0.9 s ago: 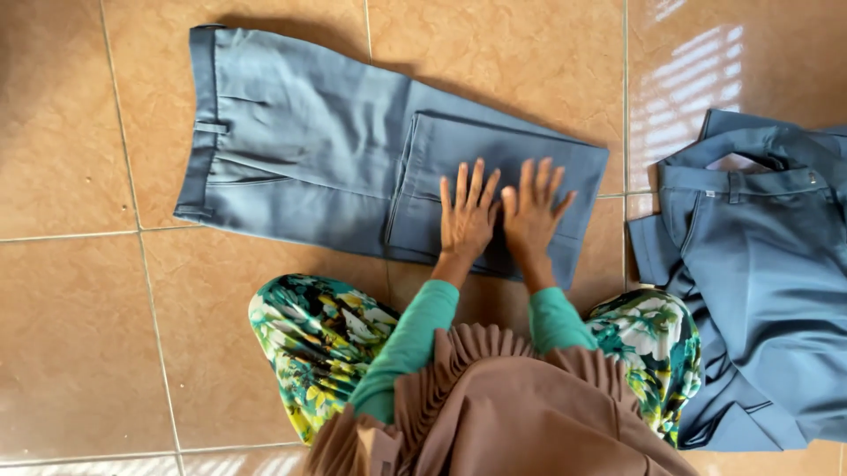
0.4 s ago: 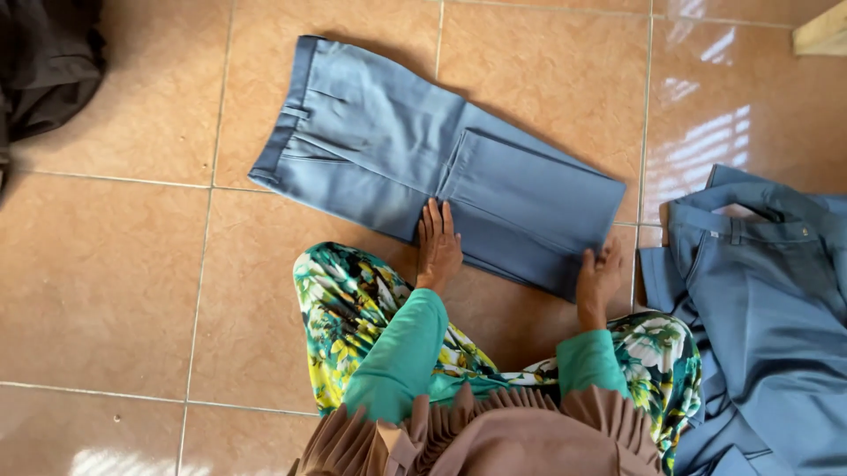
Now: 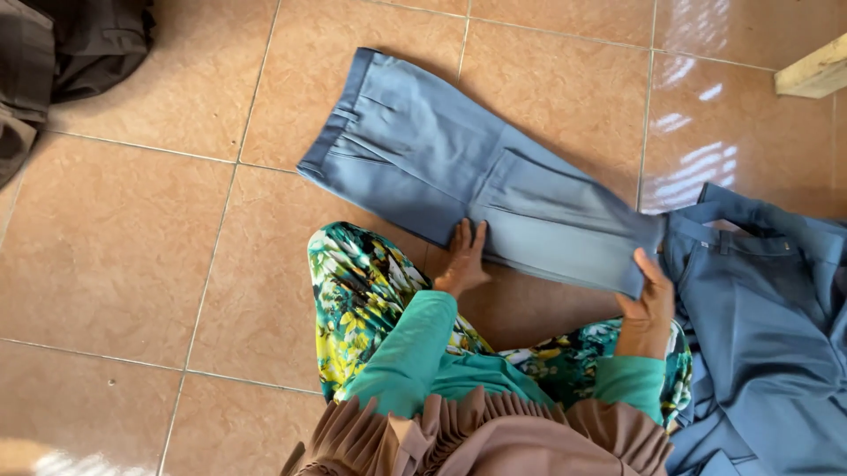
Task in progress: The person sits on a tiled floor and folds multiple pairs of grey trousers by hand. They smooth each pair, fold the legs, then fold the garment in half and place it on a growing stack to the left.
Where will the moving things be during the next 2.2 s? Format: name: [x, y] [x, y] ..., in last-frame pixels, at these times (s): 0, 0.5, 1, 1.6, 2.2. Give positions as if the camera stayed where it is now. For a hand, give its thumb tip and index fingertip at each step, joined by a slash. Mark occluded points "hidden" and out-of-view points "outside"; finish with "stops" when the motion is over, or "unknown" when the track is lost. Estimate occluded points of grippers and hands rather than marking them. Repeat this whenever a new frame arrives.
grey trousers: [463, 178] [514, 201] [495, 200] [511, 196] [506, 212]
left hand: [498, 286]/[483, 224] [559, 308]/[539, 279] [553, 305]/[545, 307] [436, 221]/[427, 196] [446, 195]/[424, 175]
right hand: [636, 256]/[641, 240] [555, 200]/[579, 174] [498, 241]/[518, 214] [518, 239]/[535, 218] [554, 220]/[575, 202]

